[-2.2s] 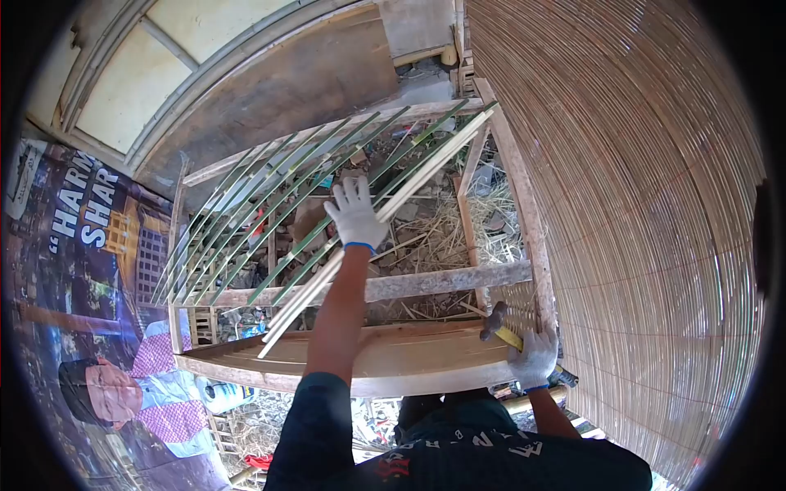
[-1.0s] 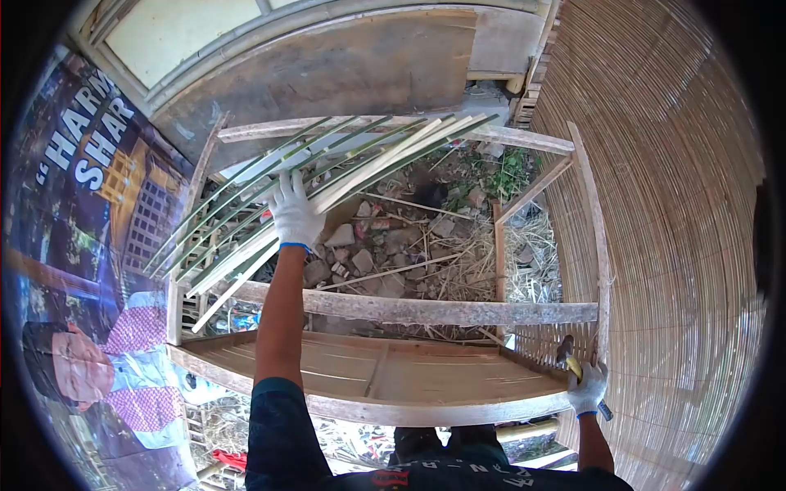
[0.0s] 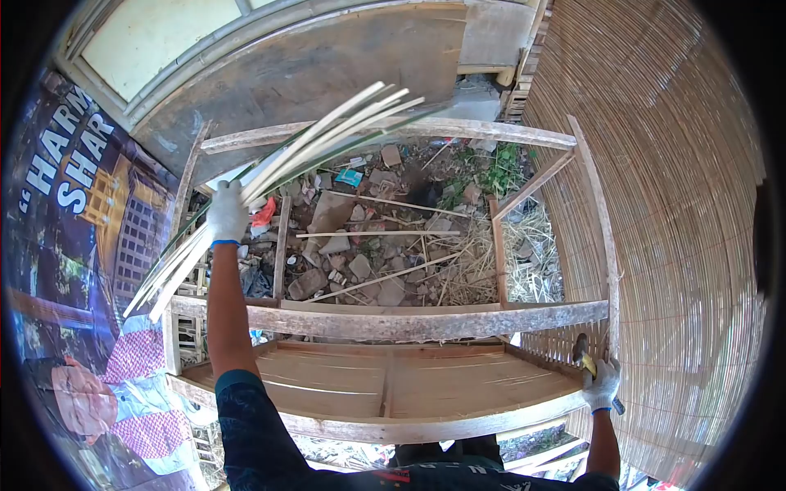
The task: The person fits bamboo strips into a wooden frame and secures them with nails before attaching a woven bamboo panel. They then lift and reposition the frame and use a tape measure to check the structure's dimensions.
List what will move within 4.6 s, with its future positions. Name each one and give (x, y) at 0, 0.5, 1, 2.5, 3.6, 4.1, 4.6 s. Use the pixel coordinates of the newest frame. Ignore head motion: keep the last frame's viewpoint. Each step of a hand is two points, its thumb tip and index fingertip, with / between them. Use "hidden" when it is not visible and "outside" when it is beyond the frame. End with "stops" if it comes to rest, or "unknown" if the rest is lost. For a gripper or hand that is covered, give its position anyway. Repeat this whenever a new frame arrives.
bundle of thin bamboo strips: (264, 182) (253, 175) (273, 223) hidden (544, 404) (497, 436) (497, 436)
yellow-handled hammer: (591, 367) (589, 367) (587, 363) (616, 481) (525, 415) (510, 425) (513, 415)
left hand: (241, 207)/(236, 189) (229, 206)/(223, 196) (271, 278)/(262, 277) (661, 485)/(659, 482) (516, 427)/(509, 422) (442, 452)/(439, 446) (486, 464)/(483, 459)
right hand: (591, 370)/(595, 368) (589, 371)/(595, 371) (590, 372)/(595, 367) outside/(631, 473) (524, 423)/(530, 421) (514, 433)/(515, 431) (483, 445)/(489, 442)

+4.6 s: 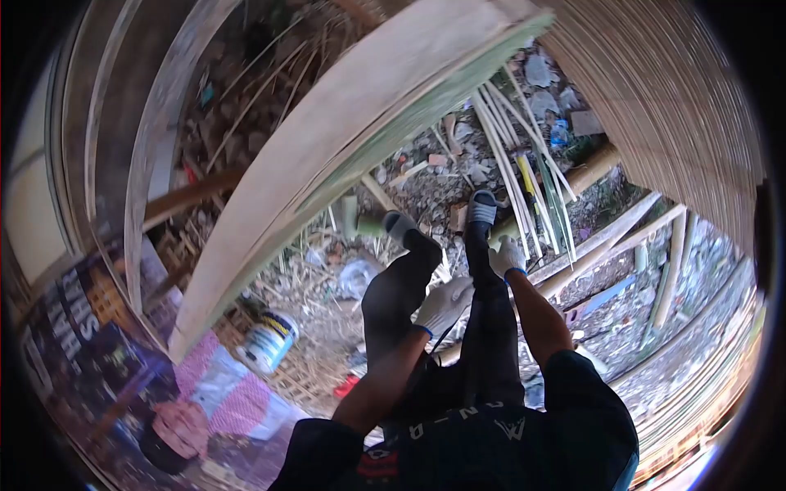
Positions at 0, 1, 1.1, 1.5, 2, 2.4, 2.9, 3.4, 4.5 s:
wooden frame with green bamboo panel: (233, 141) (203, 198) (199, 205) (189, 215) (172, 207) (173, 204) (175, 221) (209, 200) (214, 200)
left hand: (467, 290)/(464, 281) (195, 291)/(202, 285) (195, 289)/(200, 281) (195, 294)/(189, 291) (182, 294)/(175, 289) (183, 291)/(176, 286) (192, 312)/(175, 302) (433, 408)/(438, 407) (414, 398)/(415, 389)
right hand: (491, 247)/(502, 238) (168, 300)/(167, 268) (168, 305)/(168, 271) (162, 269)/(173, 253) (162, 266)/(174, 256) (158, 270)/(168, 260) (161, 275)/(171, 260) (174, 261)/(174, 230) (563, 376)/(572, 373)

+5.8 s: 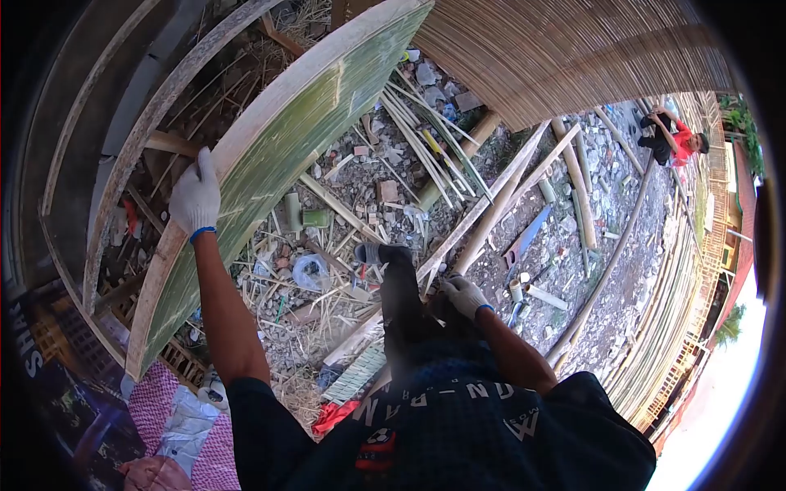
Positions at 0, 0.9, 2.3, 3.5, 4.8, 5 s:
wooden frame with green bamboo panel: (203, 135) (214, 111) (189, 133) (201, 120) (212, 113) (206, 121)
left hand: (205, 149)/(201, 165) (195, 149)/(187, 174) (200, 150)/(204, 175) stops
right hand: (445, 283)/(448, 285) (469, 309)/(469, 311) (403, 82)/(424, 78) outside stops

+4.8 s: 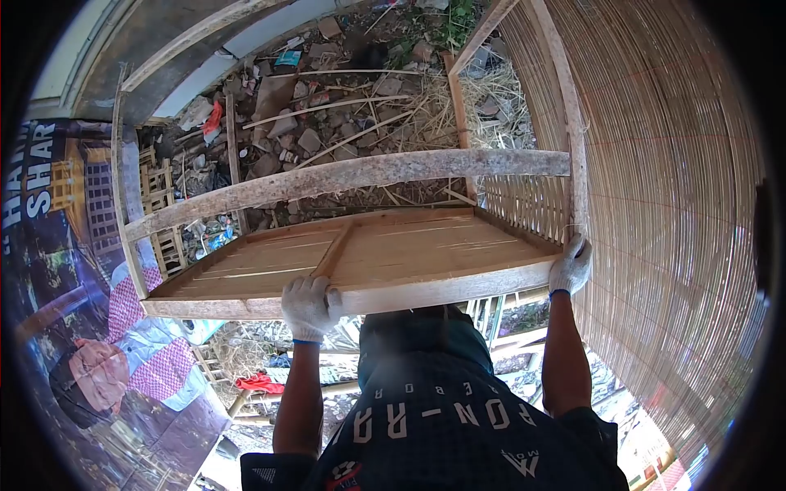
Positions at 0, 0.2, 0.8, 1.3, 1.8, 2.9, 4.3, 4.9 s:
wooden frame with green bamboo panel: (356, 182) (343, 184) (299, 201) (284, 204) (159, 265) (175, 220) (246, 283) (254, 267)
left hand: (333, 287)/(326, 286) (332, 289)/(325, 289) (333, 292)/(322, 293) (326, 296)/(318, 293) (138, 300)/(129, 298) (132, 269)/(143, 268) (134, 274)/(143, 257) (135, 275)/(145, 261)
right hand: (578, 234)/(580, 239) (579, 235)/(580, 238) (581, 231)/(583, 232) (572, 217)/(589, 221) (215, 308)/(207, 292) (209, 283)/(217, 285) (213, 372)/(212, 367) (258, 402)/(259, 396)

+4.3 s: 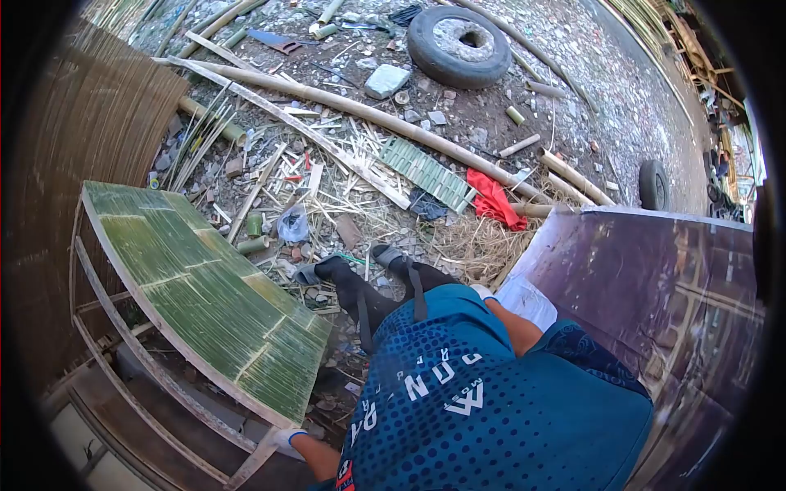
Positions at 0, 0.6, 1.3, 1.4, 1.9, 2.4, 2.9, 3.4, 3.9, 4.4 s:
wooden frame with green bamboo panel: (166, 331) (168, 331) (176, 340) (179, 344) (179, 359) (193, 368) (196, 362) (196, 362) (215, 370) (217, 373)
left hand: (256, 440)/(277, 434) (258, 440)/(279, 432) (278, 442)/(298, 436) (281, 441)/(299, 437) (272, 442)/(289, 434) (280, 440)/(294, 432) (288, 439)/(303, 428) (280, 441)/(294, 430) stops
right hand: (459, 287)/(466, 289) (380, 221)/(388, 221) (325, 242)/(339, 238) (319, 236)/(334, 232) (154, 336)/(143, 330) (168, 350)/(169, 349) stops

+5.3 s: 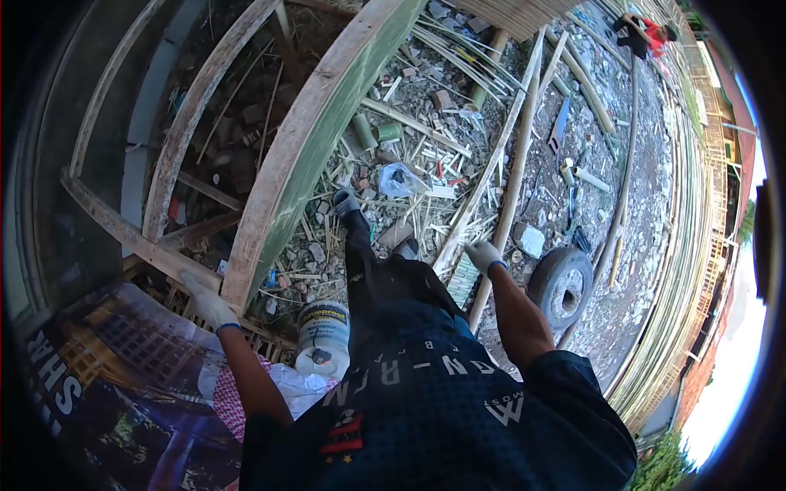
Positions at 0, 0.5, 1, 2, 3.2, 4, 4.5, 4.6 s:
wooden frame with green bamboo panel: (239, 123) (247, 99) (272, 67) outside outside (284, 38) (291, 50) (283, 52)
left hand: (183, 271)/(194, 283) (181, 270)/(194, 279) (181, 274)/(189, 285) outside outside outside (451, 159)/(446, 164) (461, 207)/(460, 211)
right hand: (464, 244)/(472, 250) (489, 326)/(484, 323) (521, 250)/(515, 252) (526, 47)/(521, 52) outside outside (393, 30)/(367, 18) (372, 40)/(348, 30)

